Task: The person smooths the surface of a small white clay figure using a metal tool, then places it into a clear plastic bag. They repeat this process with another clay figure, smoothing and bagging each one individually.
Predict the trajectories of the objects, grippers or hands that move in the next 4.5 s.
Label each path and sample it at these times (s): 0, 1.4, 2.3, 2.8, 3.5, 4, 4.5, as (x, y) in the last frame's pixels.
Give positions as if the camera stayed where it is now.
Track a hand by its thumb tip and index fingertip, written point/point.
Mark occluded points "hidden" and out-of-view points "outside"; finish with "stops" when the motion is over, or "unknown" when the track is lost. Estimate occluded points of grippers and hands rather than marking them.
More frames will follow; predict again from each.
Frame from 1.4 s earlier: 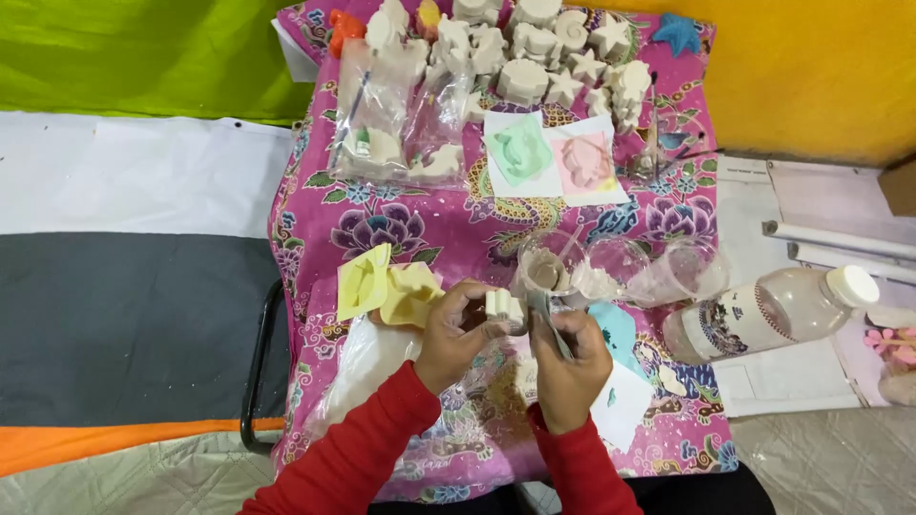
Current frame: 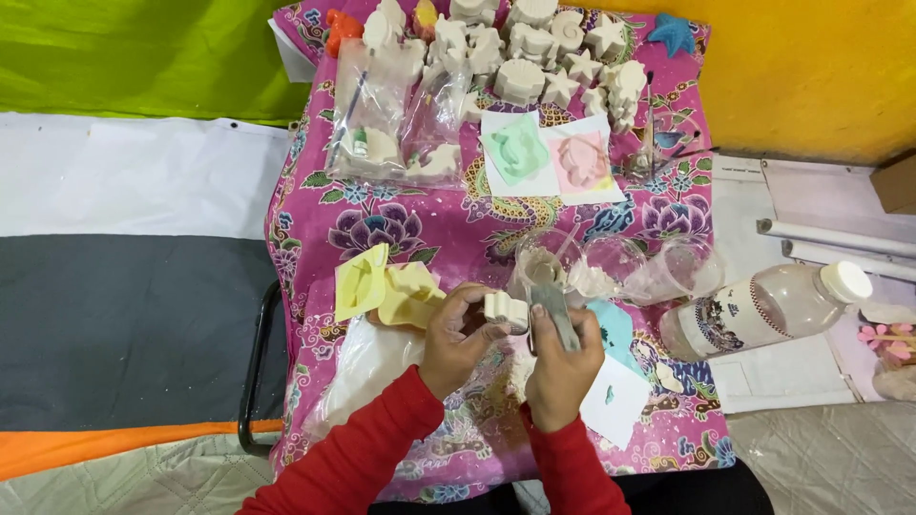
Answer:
small white clay figure: (505, 310) (486, 297) (480, 292) (483, 292) (490, 299) stops
folded grey sandpaper: (554, 315) (539, 322) (533, 308) (538, 306) (542, 306) (530, 314) (532, 310)
left hand: (510, 332)/(495, 296) (483, 310)/(472, 276) (489, 291)/(487, 265) (480, 293)/(486, 273) (474, 295)/(488, 275) (484, 294)/(481, 261) (492, 309)/(485, 264)
right hand: (539, 312)/(549, 323) (522, 320)/(530, 323) (518, 301)/(534, 304) (522, 298)/(537, 298) (523, 299)/(537, 299) (507, 308)/(525, 312) (506, 305)/(527, 311)

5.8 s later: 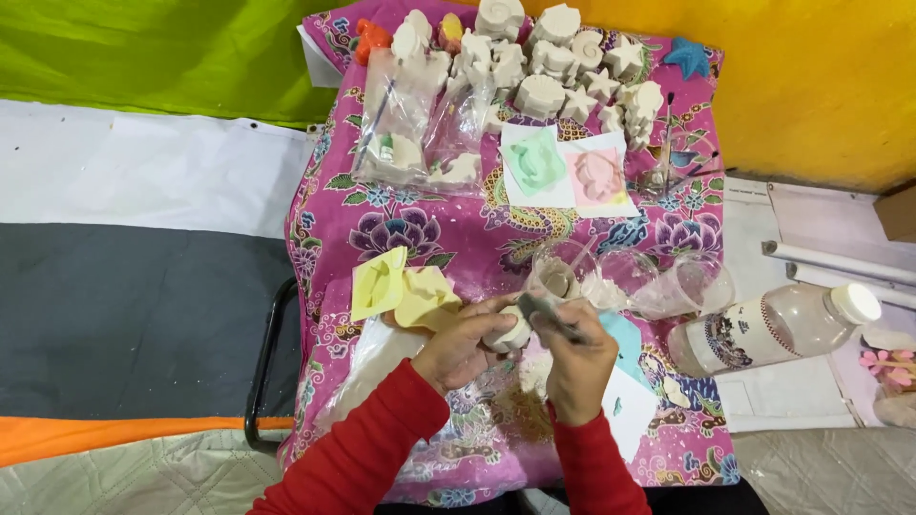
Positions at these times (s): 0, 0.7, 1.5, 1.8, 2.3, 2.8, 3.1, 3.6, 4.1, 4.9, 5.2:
folded grey sandpaper: (547, 316) (538, 335) (538, 313) (535, 327) (540, 322) (552, 312) (551, 321) (555, 334) (548, 329) (562, 348) (552, 350)
left hand: (513, 318)/(524, 295) (505, 308)/(525, 288) (503, 301)/(514, 289) (505, 295)/(518, 283) (506, 300)/(521, 286) (504, 306)/(521, 290) (509, 315)/(515, 308) (507, 316)/(513, 309) (513, 321)/(514, 316) (513, 324)/(527, 293) (515, 316)/(532, 298)
right hand: (529, 314)/(542, 319) (519, 325)/(523, 318) (530, 299)/(533, 295) (528, 314)/(530, 308) (532, 308)/(536, 305) (538, 306)/(545, 315) (533, 320)/(550, 325) (538, 327)/(548, 327) (525, 322)/(536, 318) (542, 350)/(547, 335) (536, 347)/(536, 337)

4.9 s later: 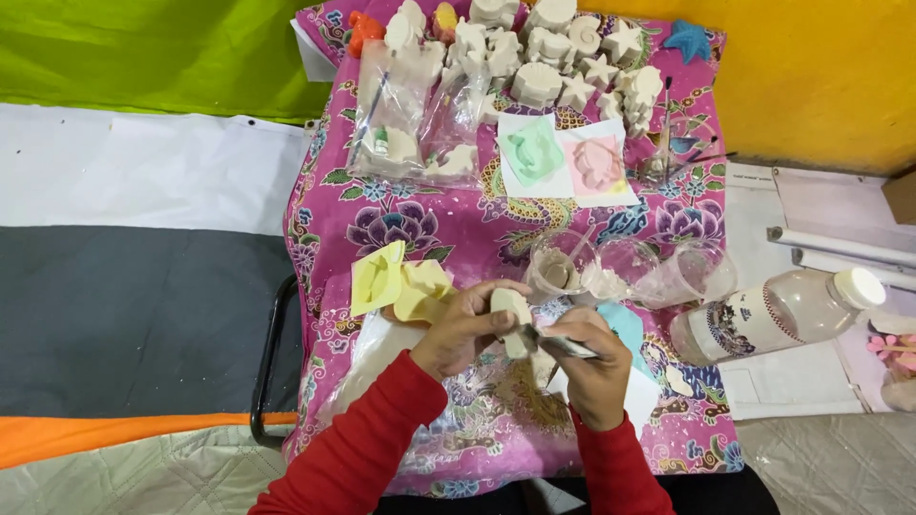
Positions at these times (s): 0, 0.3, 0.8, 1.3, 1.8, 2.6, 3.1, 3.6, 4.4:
small white clay figure: (511, 319) (511, 319) (512, 323) (509, 325) (489, 304) (488, 313) (493, 308) (500, 312) (509, 296)
folded grey sandpaper: (561, 343) (551, 345) (543, 344) (553, 311) (509, 307) (496, 309) (496, 340) (504, 334) (523, 276)
left hand: (512, 320)/(526, 289) (513, 312)/(531, 294) (515, 307)/(537, 296) (509, 309)/(523, 295) (465, 273)/(501, 262) (474, 281)/(502, 262) (473, 277)/(503, 255) (486, 285)/(516, 268) (492, 282)/(505, 281)
right hand: (541, 346)/(546, 331) (534, 343)/(534, 332) (533, 337)/(530, 330) (531, 308)/(543, 308) (524, 300)/(511, 291) (518, 316)/(494, 304) (515, 342)/(494, 329) (530, 350)/(503, 328) (535, 287)/(523, 260)

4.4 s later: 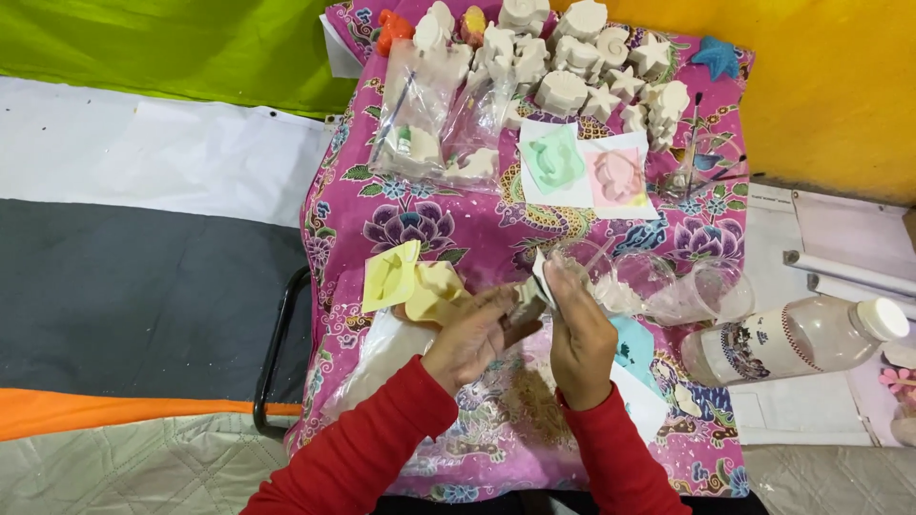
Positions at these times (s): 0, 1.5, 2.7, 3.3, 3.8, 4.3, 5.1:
small white clay figure: (527, 300) (513, 310) (522, 320) (508, 297) (516, 299) (520, 319) (530, 331)
folded grey sandpaper: (544, 282) (523, 301) (539, 297) (511, 327) (514, 322) (531, 302) (555, 307)
left hand: (510, 285)/(523, 285) (500, 282)/(531, 295) (511, 295)/(542, 296) (485, 283)/(515, 292) (496, 285)/(528, 294) (508, 294)/(543, 306) (543, 358)/(549, 308)
right hand: (555, 293)/(545, 265) (539, 309)/(514, 296) (561, 311)/(541, 286) (513, 354)/(513, 321) (529, 338)/(511, 320) (558, 309)/(529, 300) (566, 323)/(544, 311)

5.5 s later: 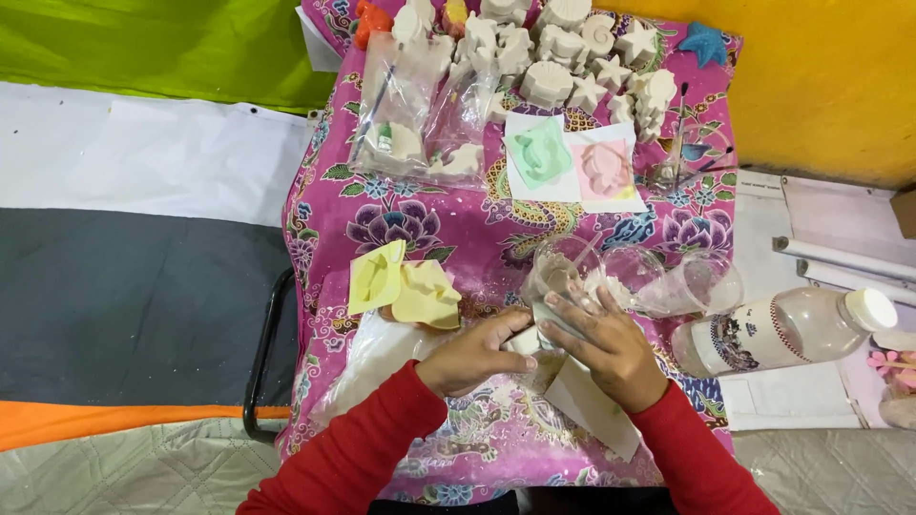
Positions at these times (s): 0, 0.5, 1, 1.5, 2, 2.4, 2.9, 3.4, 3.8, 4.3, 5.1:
small white clay figure: (527, 339) (526, 339) (526, 332) (523, 331) (525, 326) (522, 324) (521, 335) (518, 331) (514, 326) (513, 315) (502, 294)
folded grey sandpaper: (555, 320) (563, 334) (561, 331) (554, 325) (560, 311) (565, 314) (564, 318) (562, 317) (559, 316) (548, 323) (520, 314)
left hand: (540, 373)/(554, 332) (534, 370)/(551, 327) (526, 363)/(542, 303) (524, 367)/(540, 308) (523, 360)/(540, 308) (520, 353)/(541, 301) (520, 359)/(529, 322) (517, 356)/(531, 319) (516, 350)/(529, 310) (515, 338)/(524, 298) (509, 305)/(504, 277)
right hand: (567, 337)/(542, 329) (581, 351)/(547, 347) (582, 349)/(555, 344) (580, 343)/(552, 333) (578, 327)/(558, 323) (585, 320)/(555, 312) (573, 335)/(554, 325) (572, 334)/(551, 323) (574, 335)/(547, 324) (552, 350)/(554, 320) (531, 326)/(524, 297)

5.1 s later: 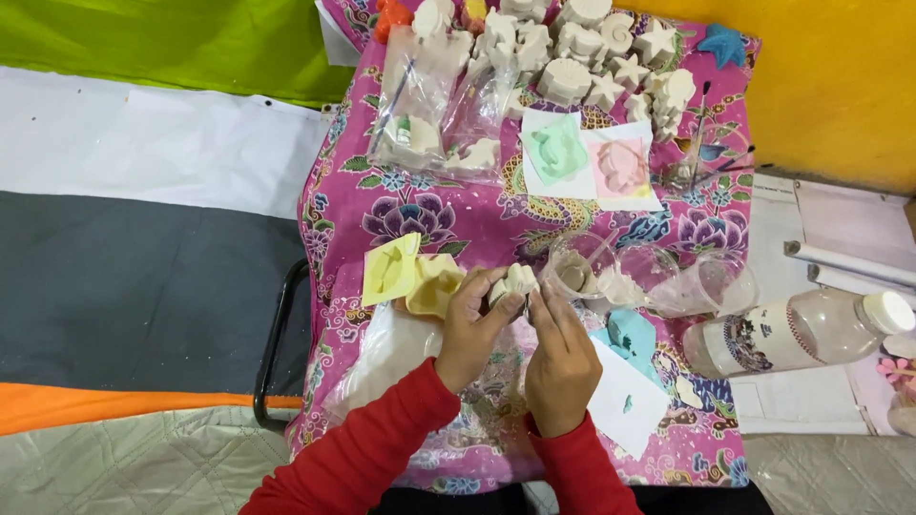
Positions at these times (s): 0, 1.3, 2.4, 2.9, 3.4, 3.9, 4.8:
small white clay figure: (514, 288) (504, 286) (494, 277) (492, 277) (499, 282) (495, 279) (522, 301)
folded grey sandpaper: (531, 308) (515, 312) (505, 325) (505, 318) (520, 307) (509, 316) (547, 298)
left hand: (521, 298)/(516, 271) (502, 289)/(509, 268) (481, 277)/(485, 272) (483, 281)/(486, 265) (490, 288)/(489, 269) (485, 284)/(489, 267) (517, 309)/(505, 297)
right hand: (542, 320)/(536, 291) (528, 330)/(518, 307) (513, 353)/(507, 313) (517, 343)/(512, 305) (530, 335)/(524, 300) (519, 342)/(515, 310) (543, 327)/(550, 300)

